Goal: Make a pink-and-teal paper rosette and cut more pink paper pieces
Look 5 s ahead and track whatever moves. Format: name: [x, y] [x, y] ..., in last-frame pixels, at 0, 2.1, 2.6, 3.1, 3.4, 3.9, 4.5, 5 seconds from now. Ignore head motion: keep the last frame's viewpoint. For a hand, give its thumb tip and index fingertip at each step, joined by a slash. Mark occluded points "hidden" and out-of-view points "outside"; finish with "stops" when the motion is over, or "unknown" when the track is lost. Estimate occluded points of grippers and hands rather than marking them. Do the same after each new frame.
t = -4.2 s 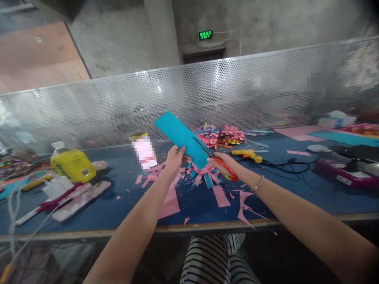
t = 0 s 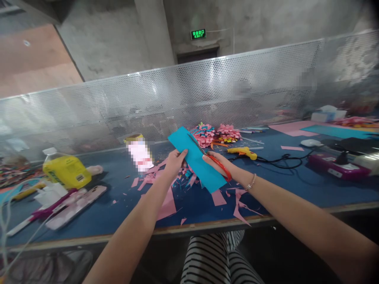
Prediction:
teal paper sheet: [195, 159] [203, 172] [203, 172] [203, 174] [204, 174] [201, 176] [178, 169] [175, 177]
left hand: [189, 150]/[187, 157] [199, 160]/[195, 168] [200, 159]/[195, 168] [200, 160]/[196, 169] [200, 160]/[196, 169] [196, 159]/[195, 161] [172, 162]/[169, 161] [186, 161]/[187, 154]

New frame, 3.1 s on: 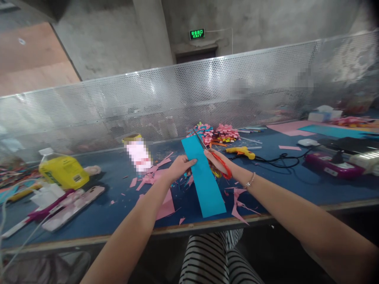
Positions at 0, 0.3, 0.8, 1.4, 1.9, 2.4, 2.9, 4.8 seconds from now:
teal paper sheet: [202, 174] [202, 174] [200, 176] [177, 170] [173, 178] stops
red and yellow scissors: [211, 152] [211, 153] [214, 153] [216, 160] [213, 160] [214, 159] [214, 164] hidden
short teal paper strip: hidden hidden hidden hidden hidden [189, 161] [177, 146] [166, 145]
teal paper strip offcut: hidden hidden hidden hidden hidden hidden [195, 150] [152, 150]
left hand: [199, 160]/[194, 169] [199, 160]/[195, 169] [195, 159]/[194, 161] [171, 162]/[168, 161] [185, 161]/[186, 154] [190, 163]/[193, 164] [173, 150]/[174, 151] [170, 152]/[169, 152]
right hand: [203, 151]/[207, 158] [202, 153]/[207, 158] [206, 148]/[210, 156] [212, 158]/[211, 153] [210, 161]/[210, 155] [211, 158]/[210, 153] [204, 163]/[206, 159] unknown

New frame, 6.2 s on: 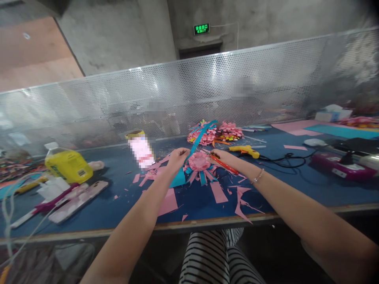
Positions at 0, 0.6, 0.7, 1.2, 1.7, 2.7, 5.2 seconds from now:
short teal paper strip: [192, 151] [193, 151] [193, 152] [188, 152] [191, 165] [196, 170] [191, 162]
teal paper strip offcut: [207, 128] [204, 137] [204, 143] [203, 174] [203, 174] [203, 174] hidden
left hand: [190, 154]/[190, 157] [192, 152]/[192, 156] [191, 153]/[192, 156] [189, 152]/[190, 152] [195, 161]/[197, 160] [197, 168]/[201, 166] [193, 155]/[192, 158]
right hand: [206, 160]/[209, 158] [207, 158]/[210, 159] [208, 158]/[210, 158] [218, 160]/[216, 155] [222, 154]/[221, 155] [212, 168]/[213, 170] unknown

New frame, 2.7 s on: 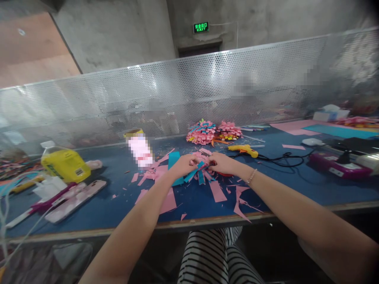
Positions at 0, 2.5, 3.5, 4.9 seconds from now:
yellow glue gun: [244, 150] hidden [215, 141] [237, 149]
short teal paper strip: [195, 170] [190, 161] [192, 165] [192, 159]
left hand: [196, 167]/[200, 165] [192, 155]/[191, 157] [196, 158]/[194, 161] [193, 155]/[191, 156]

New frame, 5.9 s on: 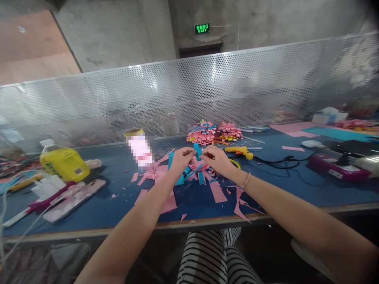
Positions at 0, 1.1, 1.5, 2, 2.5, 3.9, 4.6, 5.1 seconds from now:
yellow glue gun: [240, 151] [240, 151] [240, 151] [240, 151] [240, 151] hidden [217, 139] [217, 139]
left hand: [197, 152]/[196, 153] [199, 157]/[201, 157] [201, 155]/[199, 155] [201, 156]/[199, 159] [201, 155]/[200, 159] [190, 154]/[190, 157] [194, 158]/[194, 161] [194, 158]/[194, 161]
right hand: [201, 157]/[204, 159] [202, 155]/[206, 156] [203, 153]/[207, 153] [205, 151]/[209, 151] [205, 150]/[210, 152] unknown

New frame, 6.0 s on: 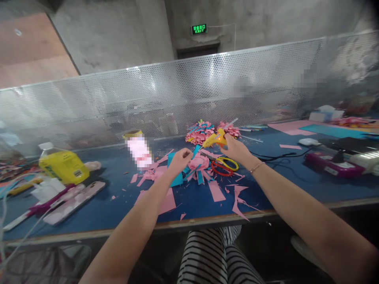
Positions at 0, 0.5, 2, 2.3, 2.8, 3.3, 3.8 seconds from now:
yellow glue gun: [216, 140] [239, 145] [242, 148] stops
pink-and-teal paper rosette: [198, 164] [198, 164] [197, 162] [198, 161] [197, 160] [185, 148] [190, 148]
short teal paper strip: [196, 151] [193, 146] [208, 152] [207, 150] [208, 148] [217, 141] [214, 142]
left hand: [192, 155]/[192, 158] [193, 151]/[191, 154] [189, 158]/[186, 159] [193, 158]/[187, 153] [191, 161]/[186, 152] [179, 149]/[171, 140] [182, 149]/[180, 146]
right hand: [221, 148]/[223, 140] [238, 149]/[243, 145] [203, 154]/[208, 157] [203, 153]/[208, 156] [205, 151]/[210, 157] [212, 142]/[214, 145] [212, 146]/[212, 145]

